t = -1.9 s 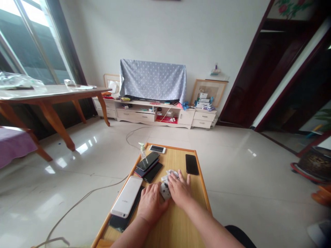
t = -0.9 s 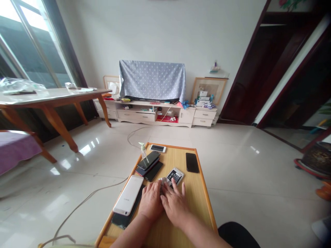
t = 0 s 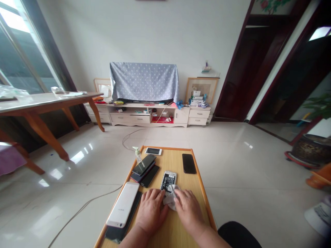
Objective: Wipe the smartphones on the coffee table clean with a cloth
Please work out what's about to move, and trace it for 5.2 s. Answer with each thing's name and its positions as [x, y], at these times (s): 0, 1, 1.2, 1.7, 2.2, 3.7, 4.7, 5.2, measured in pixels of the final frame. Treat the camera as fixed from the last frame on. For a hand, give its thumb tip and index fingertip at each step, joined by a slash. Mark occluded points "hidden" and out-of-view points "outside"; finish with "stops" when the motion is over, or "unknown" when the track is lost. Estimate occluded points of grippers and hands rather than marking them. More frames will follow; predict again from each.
white smartphone with exposed battery: [168, 186] [167, 187] [168, 187] [168, 189] [165, 189] [163, 189] [164, 200] [163, 204]
white cleaning cloth: [171, 197] [173, 182] [173, 176] [169, 180] [173, 184] [167, 177] [176, 190] [181, 197]
left hand: [165, 206]/[167, 193] [168, 204]/[169, 191] [167, 204]/[169, 191] [168, 205]/[169, 192] [166, 206]/[168, 192] [164, 207]/[167, 193] [158, 206]/[159, 196] unknown
right hand: [177, 199]/[174, 191] [173, 185]/[171, 187] [174, 175]/[173, 175] [172, 182]/[174, 184] [174, 189]/[175, 192] [168, 181]/[168, 183] [171, 206]/[169, 197] [168, 226]/[168, 205]

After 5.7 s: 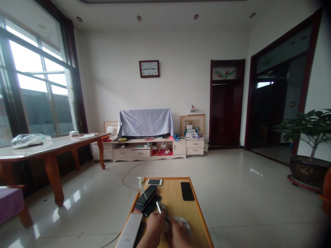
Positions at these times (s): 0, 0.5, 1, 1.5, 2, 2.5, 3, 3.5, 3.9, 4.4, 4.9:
white smartphone with exposed battery: [161, 213] [166, 200] [185, 198] [187, 195] [189, 191] stops
left hand: [165, 213]/[164, 219] [170, 201]/[170, 207] [171, 220]/[171, 221] [171, 223]/[171, 226] unknown
right hand: [170, 235]/[168, 220] [175, 216]/[174, 218] [191, 201]/[191, 204] [191, 195]/[193, 198] [190, 194]/[192, 194] [189, 191]/[193, 189] [189, 195]/[192, 195] [175, 216]/[176, 217] [178, 209]/[178, 212] [178, 207]/[178, 209] [178, 205]/[178, 209]

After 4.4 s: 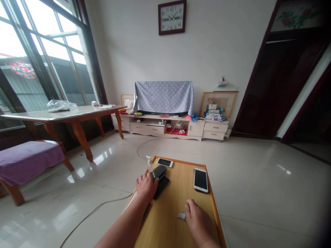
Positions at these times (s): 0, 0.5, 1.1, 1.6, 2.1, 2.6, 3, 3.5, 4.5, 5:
white cleaning cloth: [183, 215] [182, 215] [182, 215] [182, 214] [183, 214] [191, 215] [195, 223] [193, 220] [191, 216] [174, 226]
black smartphone: [158, 173] [158, 174] [160, 174] [156, 172] [166, 185] [171, 211] [175, 223] [177, 222] [175, 231] [175, 233]
left hand: [157, 179]/[152, 175] [159, 182]/[152, 176] [158, 182]/[156, 183] [153, 180]/[154, 177] [164, 192]/[164, 192] [167, 219]/[166, 219] [169, 229]/[168, 233] outside/[166, 224] outside/[163, 238] outside
right hand: [188, 206]/[187, 207] [189, 204]/[188, 209] [190, 204]/[190, 210] [192, 205]/[191, 210] [193, 208]/[192, 212] [193, 228]/[191, 226] [200, 237]/[198, 233] [198, 237]/[194, 234] [197, 227]/[194, 227] outside/[166, 246]

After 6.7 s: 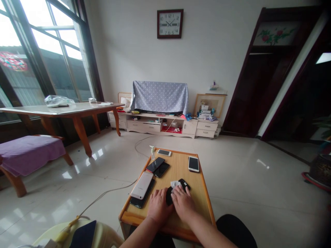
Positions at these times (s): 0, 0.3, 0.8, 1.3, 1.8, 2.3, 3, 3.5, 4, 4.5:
white cleaning cloth: [176, 185] [182, 179] [169, 191] [172, 190] [173, 197] [172, 195] [178, 191] [184, 189] [180, 193] [177, 192]
left hand: [169, 203]/[168, 190] [171, 206]/[168, 190] [165, 201]/[164, 187] [171, 203]/[166, 185] [168, 201]/[171, 200] [168, 200]/[170, 202] [171, 202]/[170, 193] [171, 203]/[170, 193] [169, 202]/[169, 191] [168, 201]/[168, 190]
right hand: [173, 194]/[172, 189] [179, 185]/[177, 183] [167, 200]/[161, 196] [177, 199]/[171, 196] [177, 193]/[174, 192] [177, 194]/[174, 193] [178, 200]/[173, 195] [179, 200]/[177, 192] [176, 200]/[174, 194] [173, 199]/[171, 193]

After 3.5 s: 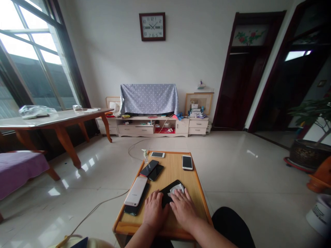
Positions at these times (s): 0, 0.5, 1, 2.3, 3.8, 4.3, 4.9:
white cleaning cloth: [177, 189] [173, 194] [170, 194] [178, 182] [179, 187] [181, 186] [177, 186]
right hand: [172, 202]/[170, 194] [169, 202]/[167, 197] [167, 201]/[164, 196] [173, 189]/[171, 186] [174, 195]/[172, 192] [176, 192]/[174, 189] [172, 194]/[171, 189]

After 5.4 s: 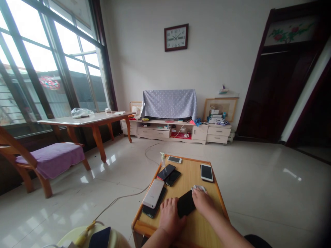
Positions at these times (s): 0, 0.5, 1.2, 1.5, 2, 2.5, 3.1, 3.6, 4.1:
white cleaning cloth: [200, 189] [182, 200] [187, 203] [195, 197] [192, 190] [197, 193] [193, 209] [192, 203] [195, 195]
left hand: [184, 218]/[179, 202] [179, 211]/[177, 195] [182, 213]/[179, 198] [184, 215]/[180, 200] [182, 216]/[182, 204] [178, 210]/[180, 206] [186, 213]/[181, 200] [192, 220]/[186, 202] [187, 221]/[184, 201]
right hand: [193, 192]/[191, 189] [180, 211]/[174, 205] [186, 212]/[182, 205] [190, 206]/[187, 200] [197, 207]/[187, 194] [192, 209]/[191, 196] [194, 214]/[190, 210] [196, 206]/[193, 208] [192, 207]/[188, 198]

